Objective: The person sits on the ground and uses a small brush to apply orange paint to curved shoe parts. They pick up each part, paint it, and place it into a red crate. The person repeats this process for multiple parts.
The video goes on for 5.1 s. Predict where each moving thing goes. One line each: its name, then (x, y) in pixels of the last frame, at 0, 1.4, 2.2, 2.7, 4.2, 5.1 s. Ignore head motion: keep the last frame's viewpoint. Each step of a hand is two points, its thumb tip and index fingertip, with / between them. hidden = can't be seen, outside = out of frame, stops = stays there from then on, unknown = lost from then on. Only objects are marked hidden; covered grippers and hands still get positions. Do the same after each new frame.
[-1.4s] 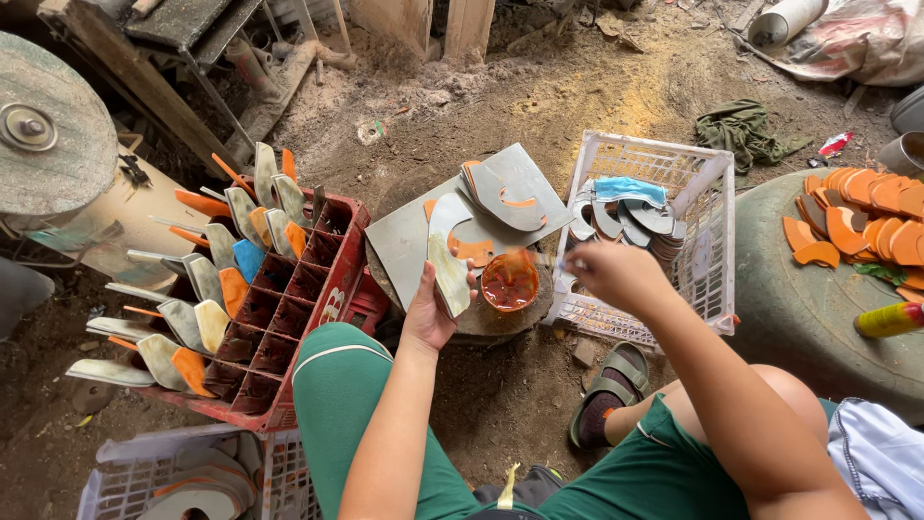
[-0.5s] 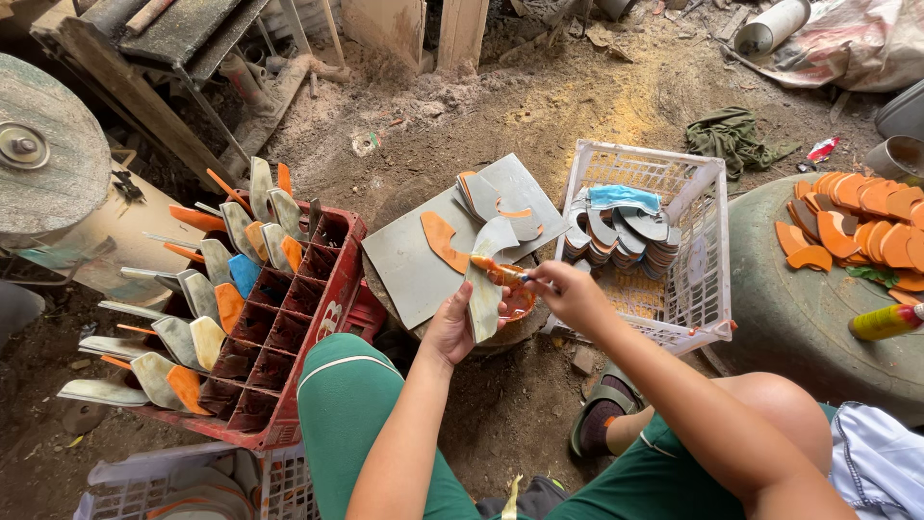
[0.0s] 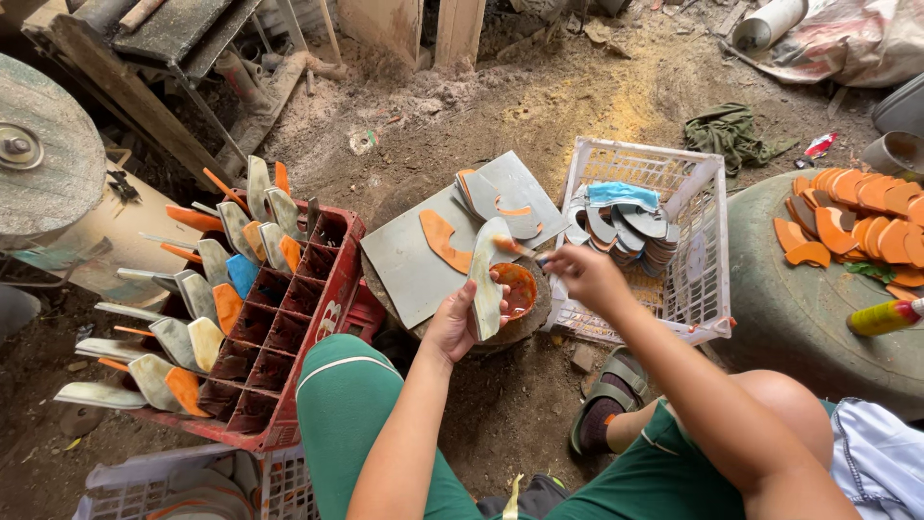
off-white curved shoe part: (485, 277) (469, 272) (505, 278) (470, 269) (468, 271) (461, 270)
small blue-handled paintbrush: (531, 254) (541, 261) (597, 270) (568, 284) (546, 288) (545, 290)
small cup of orange paint: (514, 290) (548, 291) (574, 288) (532, 290) (519, 295) (520, 283)
left hand: (469, 281)/(495, 279) (453, 276)/(479, 273) (497, 279)/(514, 275) (462, 274)/(478, 268) (460, 275)/(475, 269) (454, 275)/(469, 266)
right hand: (542, 272)/(545, 266) (550, 273)/(553, 260) (575, 298)/(609, 274) (543, 302)/(563, 276) (548, 312)/(554, 301) (547, 311)/(550, 301)

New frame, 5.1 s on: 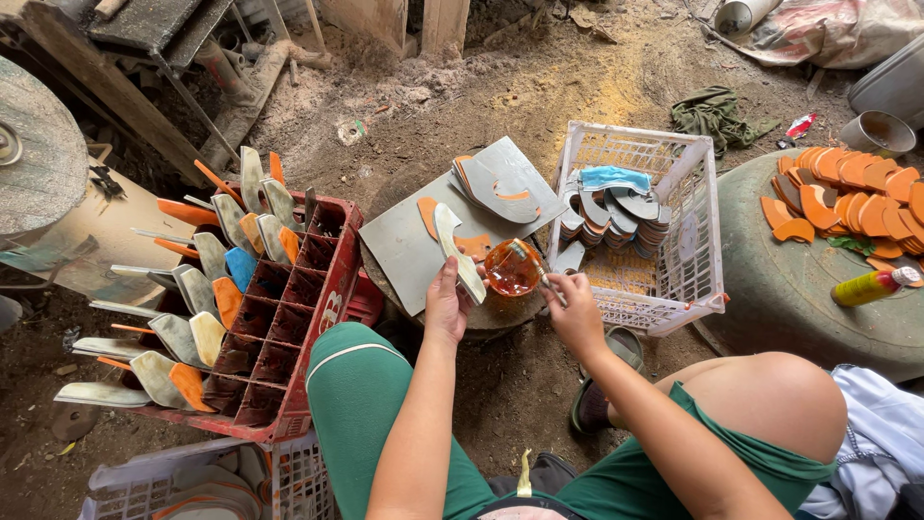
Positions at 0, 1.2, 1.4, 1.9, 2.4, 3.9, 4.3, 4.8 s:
off-white curved shoe part: (456, 254) (479, 225) (489, 230) (480, 226) (475, 224) (486, 238) stops
small blue-handled paintbrush: (540, 272) (550, 200) (529, 203) (523, 211) (526, 215) (519, 206) (527, 213) (548, 191)
left hand: (451, 259)/(464, 250) (461, 226)/(491, 222) (469, 233)/(500, 230) (462, 230)/(492, 226) (458, 230)/(489, 225) (471, 237)/(497, 239) (459, 234)/(491, 236) (464, 239)/(494, 245)
right hand: (543, 291)/(546, 282) (568, 231)/(567, 217) (537, 228)/(537, 215) (530, 234)/(527, 225) (537, 228)/(541, 214) (543, 213)/(542, 208) (546, 219)/(542, 211) (553, 208)/(549, 196)

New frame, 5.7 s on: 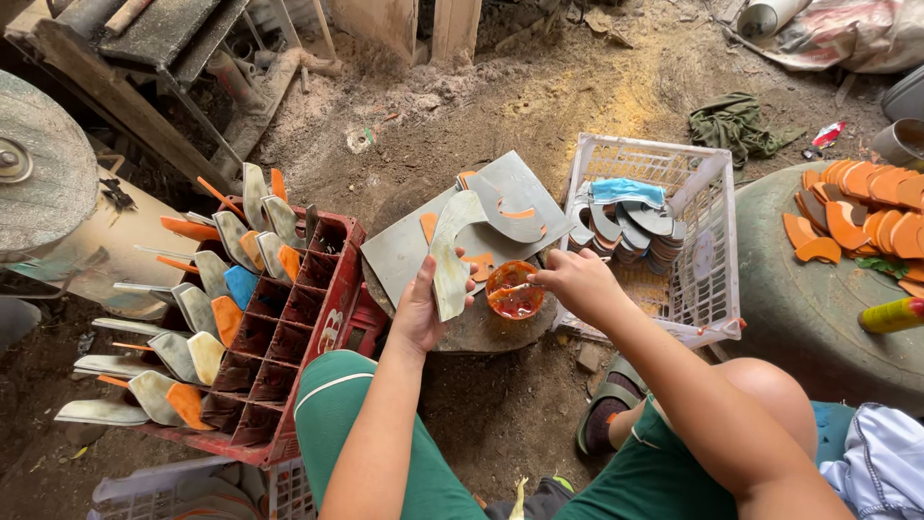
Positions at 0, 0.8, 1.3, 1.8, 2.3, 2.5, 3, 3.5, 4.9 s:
off-white curved shoe part: (448, 253) (459, 257) (463, 257) (473, 255) (472, 253) (481, 258) (480, 257) (487, 272) (255, 292)
small blue-handled paintbrush: (525, 286) (526, 292) (583, 222) (549, 232) (559, 229) (523, 247) (560, 215) (536, 241) (532, 285)
left hand: (424, 256)/(459, 252) (437, 258)/(470, 255) (443, 259)/(475, 256) (454, 260)/(486, 257) (451, 261)/(485, 255) (461, 262)/(493, 258) (458, 265)/(493, 263) (466, 271)/(497, 272) (227, 285)/(228, 271)
right hand: (548, 286)/(533, 284) (540, 297)/(532, 288) (592, 247)/(595, 227) (560, 252)/(562, 240) (561, 253)/(564, 244) (548, 260)/(546, 247) (570, 239)/(568, 229) (555, 251)/(548, 238) (545, 282)/(540, 254)

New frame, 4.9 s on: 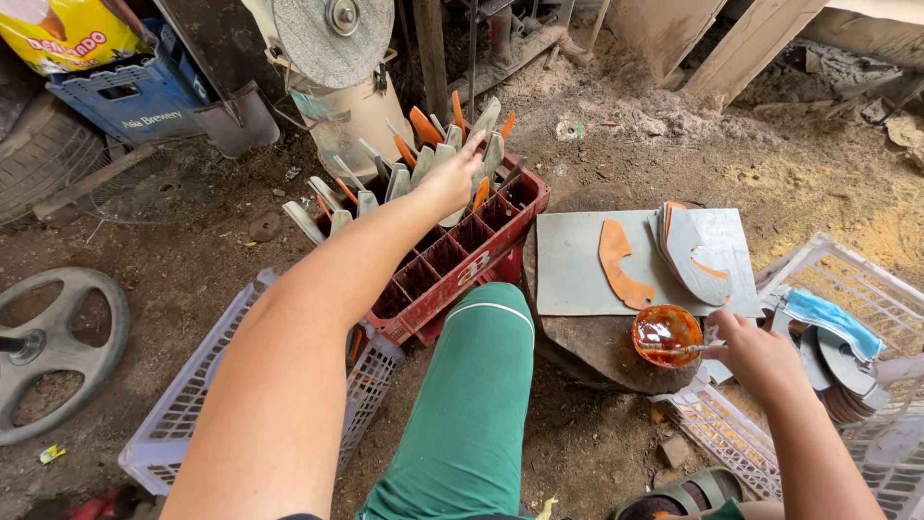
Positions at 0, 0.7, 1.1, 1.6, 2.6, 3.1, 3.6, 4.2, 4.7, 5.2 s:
off-white curved shoe part: (452, 214) (436, 183) (427, 167) (425, 159) (427, 179) stops
small blue-handled paintbrush: (687, 348) (719, 340) (739, 336) stops
left hand: (438, 197)/(443, 187) (421, 194)/(435, 188) (414, 186)/(446, 179) (417, 181)/(447, 171) (416, 199)/(440, 199) (446, 258)/(455, 235) (413, 266)/(417, 244) (412, 269)/(420, 247) (423, 261)/(429, 243) (431, 206)/(427, 182)
right hand: (704, 353)/(714, 324) (567, 199)/(572, 184) (422, 154)/(432, 148) (424, 143)/(430, 132) (428, 164)/(433, 160) stops

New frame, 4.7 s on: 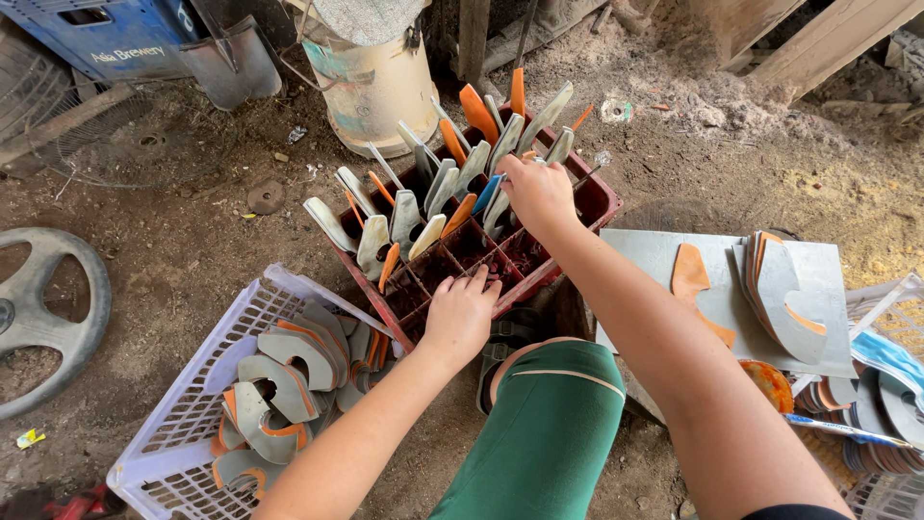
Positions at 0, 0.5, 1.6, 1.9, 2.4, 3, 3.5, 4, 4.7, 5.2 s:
off-white curved shoe part: (495, 209) (501, 208) (502, 204) (514, 197) (613, 269) stops
small blue-handled paintbrush: (846, 430) (846, 430) (846, 430) (846, 430) (846, 430) (846, 430) (790, 429) (786, 431) outside outside
orange curved shoe part: (692, 289) (692, 289) (692, 289) (738, 299) (801, 313) (830, 362) (809, 372) (821, 376) (847, 347) (865, 368)
left hand: (487, 306)/(495, 284) (503, 238)/(501, 207) (487, 228)/(487, 206) (503, 222)/(505, 198) (814, 346)/(819, 300) (762, 362)/(764, 351) (719, 371)/(731, 361) (729, 372)/(742, 362) (722, 347)/(735, 332) (729, 350)/(745, 340)
right hand: (501, 185)/(504, 178) (504, 182)/(505, 183) (504, 181)/(505, 179) (592, 165)/(598, 158) (729, 332)/(736, 331) (823, 352)/(802, 349) (826, 454)/(827, 437) (820, 453)/(830, 451) outside outside

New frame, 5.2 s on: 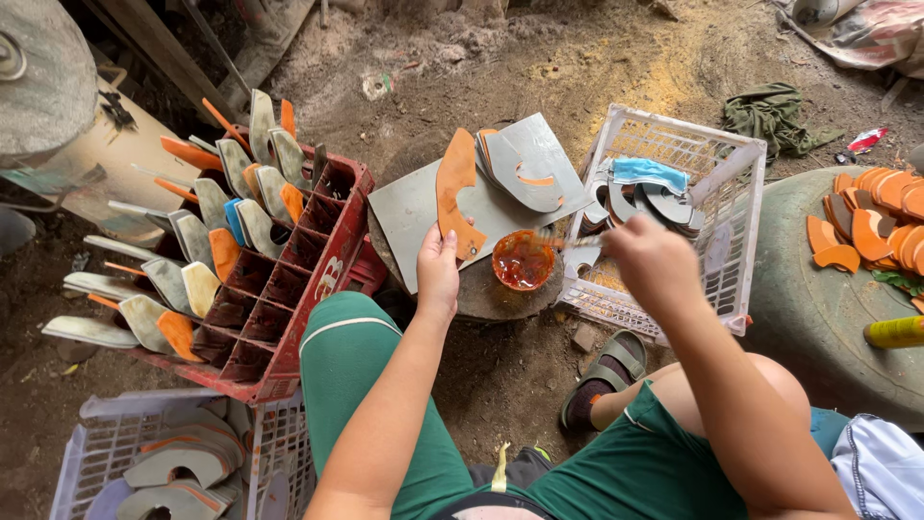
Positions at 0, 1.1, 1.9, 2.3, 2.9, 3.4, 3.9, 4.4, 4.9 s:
small blue-handled paintbrush: (580, 243) (560, 220) (535, 237) (532, 238) (548, 226) (558, 230) (564, 225) (569, 231) (559, 229)
orange curved shoe part: (453, 194) (495, 211) (514, 224) (511, 227) (503, 220) (505, 227) (510, 227) (508, 223) (504, 220)
left hand: (450, 231)/(461, 217) (482, 243)/(489, 227) (495, 252)/(504, 238) (492, 251)/(497, 237) stops
right hand: (610, 238)/(608, 234) (581, 243)/(583, 229) (564, 250)/(566, 239) (571, 245)/(571, 242) (573, 239)/(576, 239) (587, 239)/(589, 239) (582, 238)/(589, 233) (581, 244)/(577, 253) (580, 252)/(581, 242)

